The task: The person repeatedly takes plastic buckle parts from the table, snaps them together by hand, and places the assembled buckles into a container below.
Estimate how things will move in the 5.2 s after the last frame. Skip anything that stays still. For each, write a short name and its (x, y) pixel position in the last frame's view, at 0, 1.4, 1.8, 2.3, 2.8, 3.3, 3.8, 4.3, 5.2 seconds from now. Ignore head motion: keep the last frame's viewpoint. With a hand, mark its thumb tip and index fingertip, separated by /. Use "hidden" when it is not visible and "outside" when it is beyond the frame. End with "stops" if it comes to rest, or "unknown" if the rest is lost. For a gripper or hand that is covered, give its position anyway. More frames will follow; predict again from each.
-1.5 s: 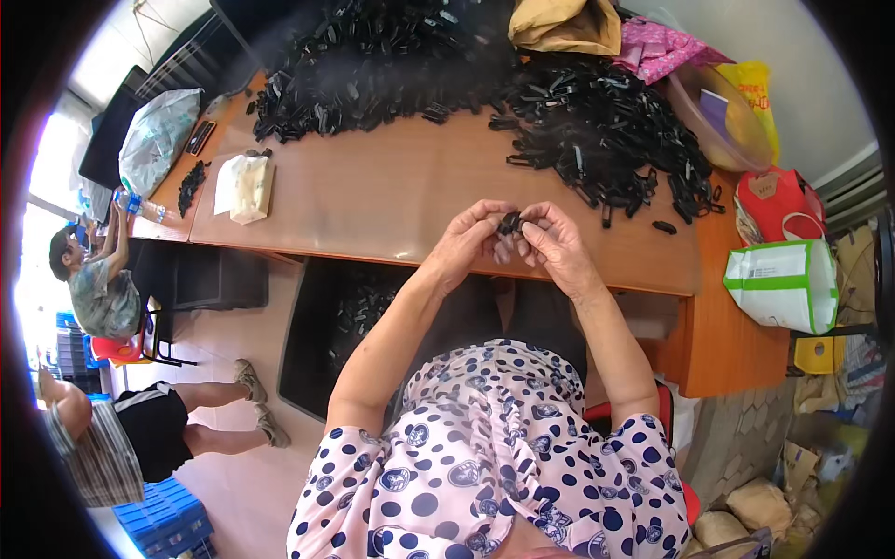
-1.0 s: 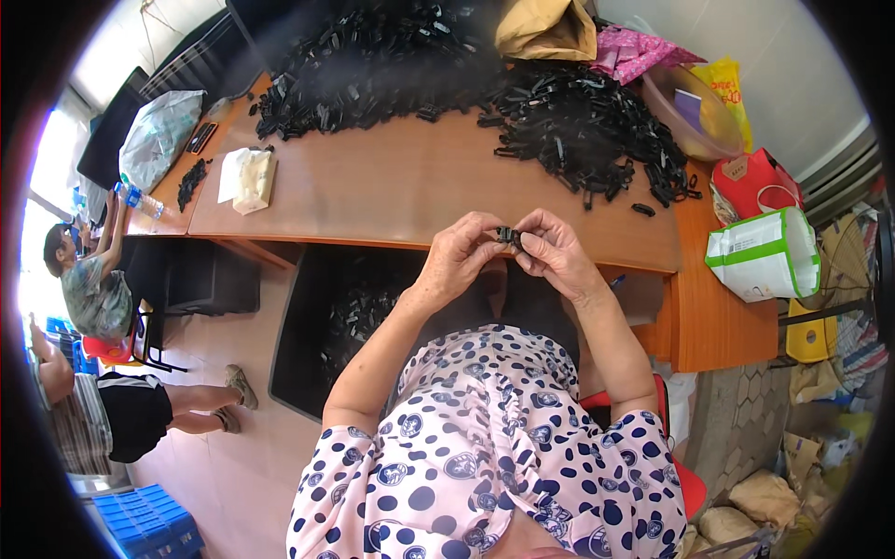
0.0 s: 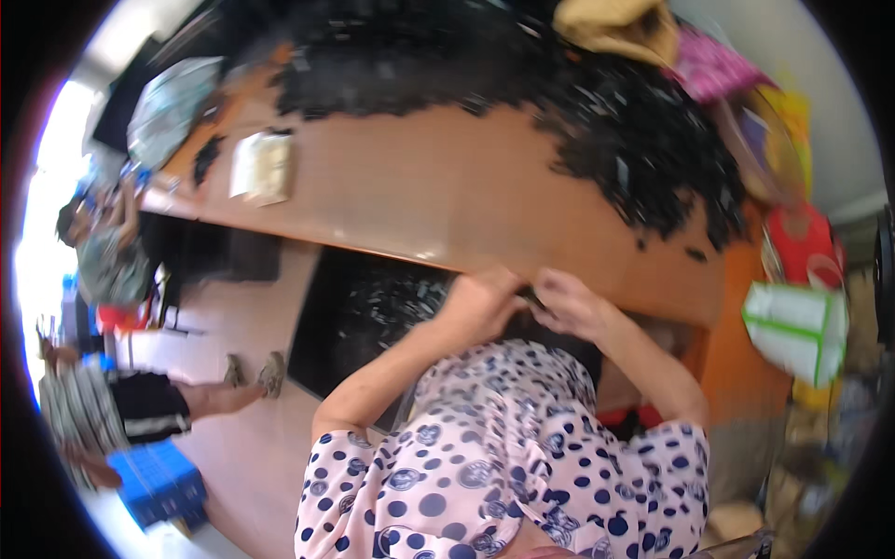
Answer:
black plastic buckle body: (523, 292) (487, 265) (478, 280) (469, 295) (482, 313) (495, 316) hidden hidden hidden
black plastic buckle frame: (534, 299) (490, 263) (479, 279) (469, 295) (482, 313) (495, 316) hidden hidden hidden
black plastic buckle frame: hidden hidden hidden hidden hidden hidden (570, 170) (575, 161) (553, 223)
left hand: (519, 302)/(524, 283) (490, 274)/(498, 268) (478, 277)/(492, 275) (460, 269)/(468, 276) (476, 282)/(488, 305) (486, 291)/(494, 304) (374, 315)/(373, 315) (475, 138)/(479, 120) (523, 225)/(529, 210)
right hand: (534, 290)/(537, 296) (502, 268)/(478, 284) (487, 277)/(470, 289) (522, 216)/(521, 221) (524, 206)/(528, 212) (528, 213)/(530, 217) (563, 205)/(566, 201) (581, 172)/(584, 169) (563, 219)/(556, 215)

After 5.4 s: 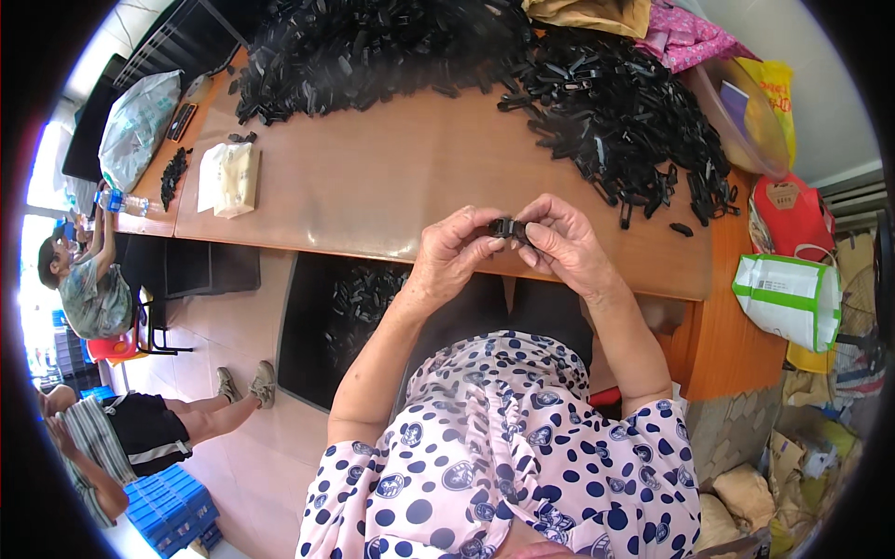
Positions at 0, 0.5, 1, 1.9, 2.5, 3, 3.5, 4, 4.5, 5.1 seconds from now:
black plastic buckle body: (499, 228) (513, 275) (522, 242) hidden hidden hidden hidden hidden hidden hidden
black plastic buckle frame: (519, 231) (525, 275) (528, 250) hidden hidden hidden hidden hidden hidden hidden
black plastic buckle body: hidden hidden hidden (447, 102) (495, 201) (504, 246) (504, 270) (513, 238) hidden hidden
black plastic buckle frame: hidden hidden hidden (580, 126) (516, 206) (522, 248) (515, 271) (517, 249) hidden hidden
left hand: (498, 240)/(503, 218) (512, 281)/(514, 261) (523, 252)/(527, 239) (447, 107)/(446, 99) (491, 211)/(495, 190) (501, 257)/(501, 233) (505, 279)/(506, 260) (513, 246)/(519, 236) (474, 121)/(474, 115) (484, 92)/(482, 81)
right hand: (530, 227)/(521, 223) (531, 273)/(532, 270) (538, 242)/(490, 245) (577, 135)/(580, 131) (530, 203)/(520, 197) (533, 244)/(527, 239) (520, 267)/(527, 268) (526, 238)/(485, 250) (588, 175)/(582, 156) (596, 131)/(593, 118)

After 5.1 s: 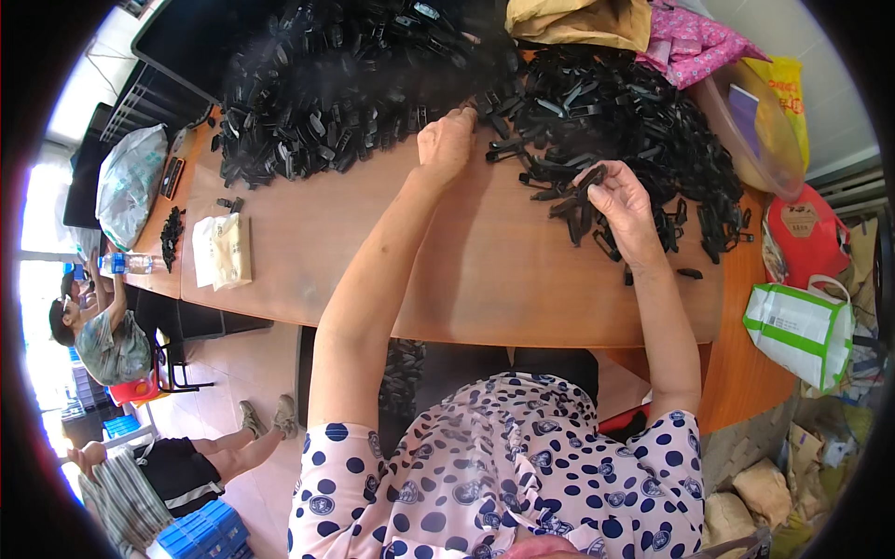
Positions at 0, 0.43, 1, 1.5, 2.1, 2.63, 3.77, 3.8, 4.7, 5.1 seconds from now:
black plastic buckle body: hidden (456, 200) (469, 209) (488, 238) (495, 299) (504, 345) (420, 387) (420, 387) hidden hidden
black plastic buckle frame: (593, 177) (570, 223) (522, 278) (524, 276) (509, 303) (523, 338) (430, 389) (430, 389) hidden hidden
black plastic buckle frame: hidden hidden hidden hidden hidden hidden hidden hidden (544, 245) (562, 270)
left hand: (471, 135)/(468, 122) (448, 212)/(441, 193) (460, 220)/(456, 197) (485, 251)/(481, 232) (495, 307)/(486, 294) (504, 354)/(496, 340) (425, 400)/(417, 384) (415, 401)/(404, 384) (440, 132)/(450, 124) (480, 229)/(489, 225)
right hand: (594, 186)/(591, 170) (579, 221)/(569, 203) (529, 280)/(523, 272) (531, 275)/(527, 269) (515, 301)/(514, 294) (517, 332)/(525, 330) (453, 394)/(439, 380) (453, 389)/(440, 369) (553, 259)/(562, 251) (572, 280)/(561, 262)

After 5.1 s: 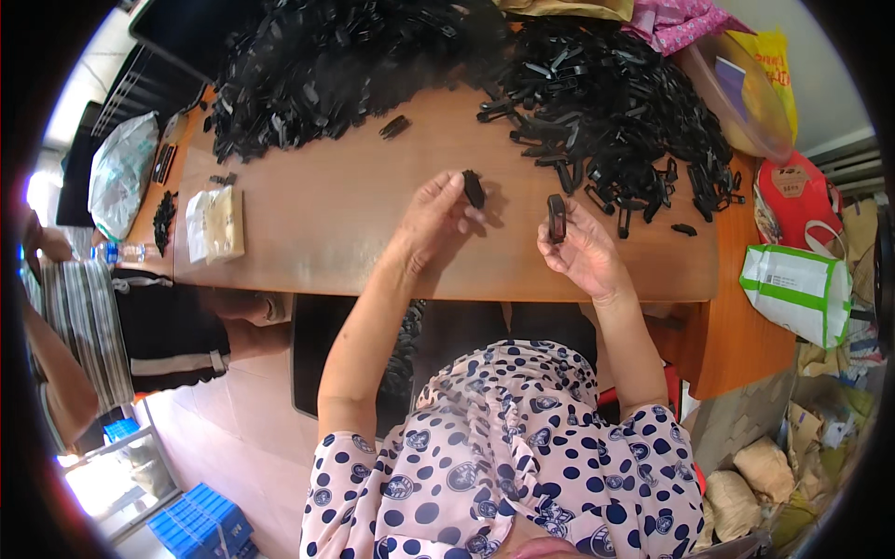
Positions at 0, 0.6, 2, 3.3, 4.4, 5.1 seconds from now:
black plastic buckle body: (473, 189) (485, 269) (488, 284) (506, 266) hidden hidden
black plastic buckle frame: (557, 218) (520, 265) (513, 283) (512, 276) hidden hidden
black plastic buckle body: (394, 127) (394, 127) (394, 127) (394, 127) (495, 248) (502, 276)
black plastic buckle frame: hidden hidden hidden hidden (533, 253) (523, 277)
left hand: (472, 182)/(480, 180) (488, 284)/(489, 261) (485, 295)/(488, 270) (511, 269)/(521, 257) (502, 260)/(493, 240) (503, 284)/(501, 264)
right hand: (567, 227)/(555, 211) (522, 293)/(514, 224) (513, 295)/(515, 282) (521, 268)/(497, 280) (545, 250)/(533, 226) (533, 279)/(526, 267)

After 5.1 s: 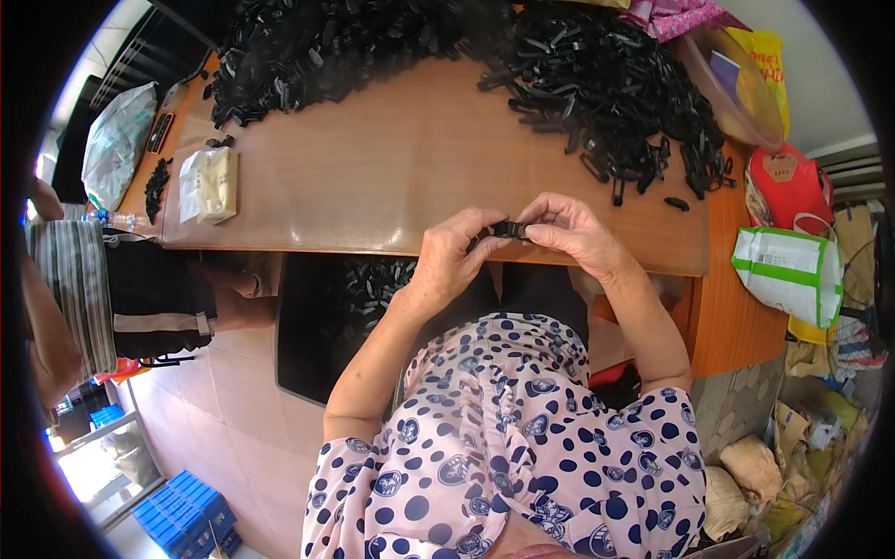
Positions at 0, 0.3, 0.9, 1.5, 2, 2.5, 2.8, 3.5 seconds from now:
black plastic buckle body: (499, 229) (501, 240) (481, 238) (403, 255) hidden hidden hidden hidden
black plastic buckle frame: (520, 231) (514, 241) (489, 250) (407, 265) hidden hidden hidden hidden
handful of black buckle parts: hidden hidden hidden hidden hidden hidden (517, 4) (480, 70)
left hand: (500, 238)/(499, 218) (501, 251)/(499, 232) (483, 257)/(478, 239) (404, 271)/(417, 259) (371, 285)/(357, 257) (496, 41)/(509, 26) (518, 23)/(526, 17) (480, 63)/(490, 58)
right hand: (531, 232)/(523, 221) (523, 238)/(521, 232) (485, 241)/(464, 238) (413, 263)/(400, 284) (504, 174)/(514, 147) (534, 133)/(535, 118) stops

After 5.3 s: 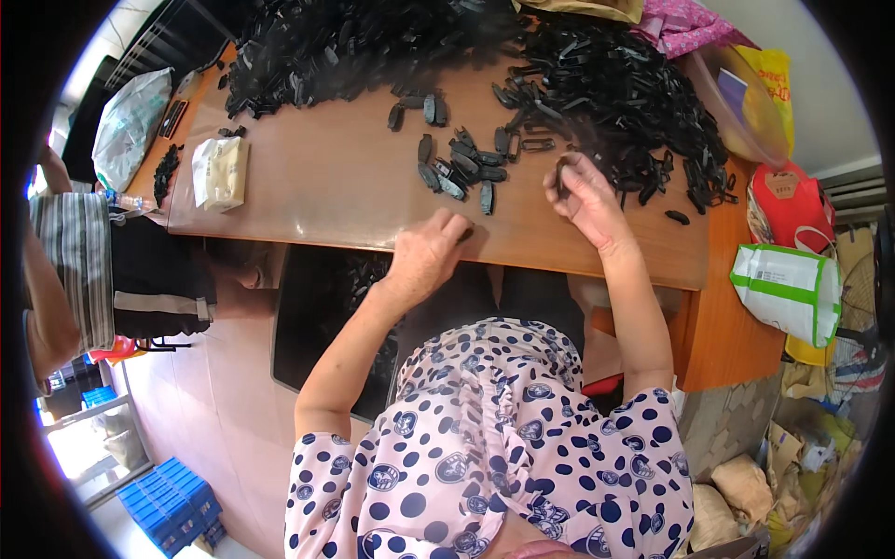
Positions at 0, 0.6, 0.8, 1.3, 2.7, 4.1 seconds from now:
black plastic buckle body: (464, 235) (500, 244) (499, 249) (499, 266) hidden hidden
black plastic buckle frame: (562, 179) (520, 244) (515, 251) (509, 267) hidden hidden
black plastic buckle body: (487, 198) (487, 198) (487, 198) (487, 198) (487, 198) (491, 245)
left hand: (460, 242)/(463, 226) (497, 256)/(497, 239) (495, 258)/(496, 244) (496, 274)/(497, 255) (496, 227)/(497, 226) (494, 257)/(492, 240)
right hand: (571, 166)/(563, 161) (526, 243)/(523, 236) (521, 248)/(519, 242) (514, 263)/(516, 261) (613, 241)/(627, 215) (523, 236)/(509, 226)

